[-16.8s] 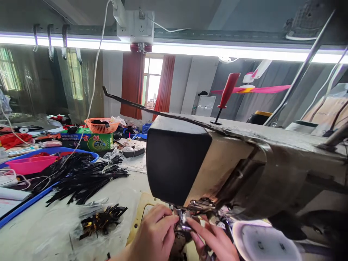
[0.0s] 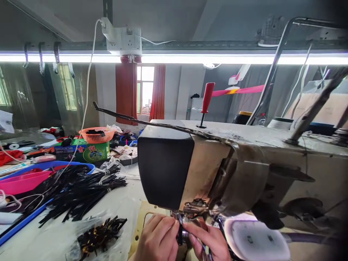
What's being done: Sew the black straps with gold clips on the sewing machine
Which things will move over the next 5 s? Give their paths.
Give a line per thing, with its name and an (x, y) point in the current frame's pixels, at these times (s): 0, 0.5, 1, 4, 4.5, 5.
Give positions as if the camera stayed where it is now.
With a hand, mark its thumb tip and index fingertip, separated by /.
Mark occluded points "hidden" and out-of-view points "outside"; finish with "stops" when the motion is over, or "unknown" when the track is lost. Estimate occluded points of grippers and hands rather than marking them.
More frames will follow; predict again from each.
black strap with gold clip: (180, 231) (181, 228) (179, 227) (181, 242) (179, 241) (176, 243)
small metal scissors: (206, 251) (207, 253) (207, 256) hidden hidden outside
left hand: (185, 232)/(196, 224) (183, 232)/(196, 226) (183, 230)/(195, 225) (185, 250)/(201, 235) (186, 247)/(203, 238) (199, 248)/(202, 244)

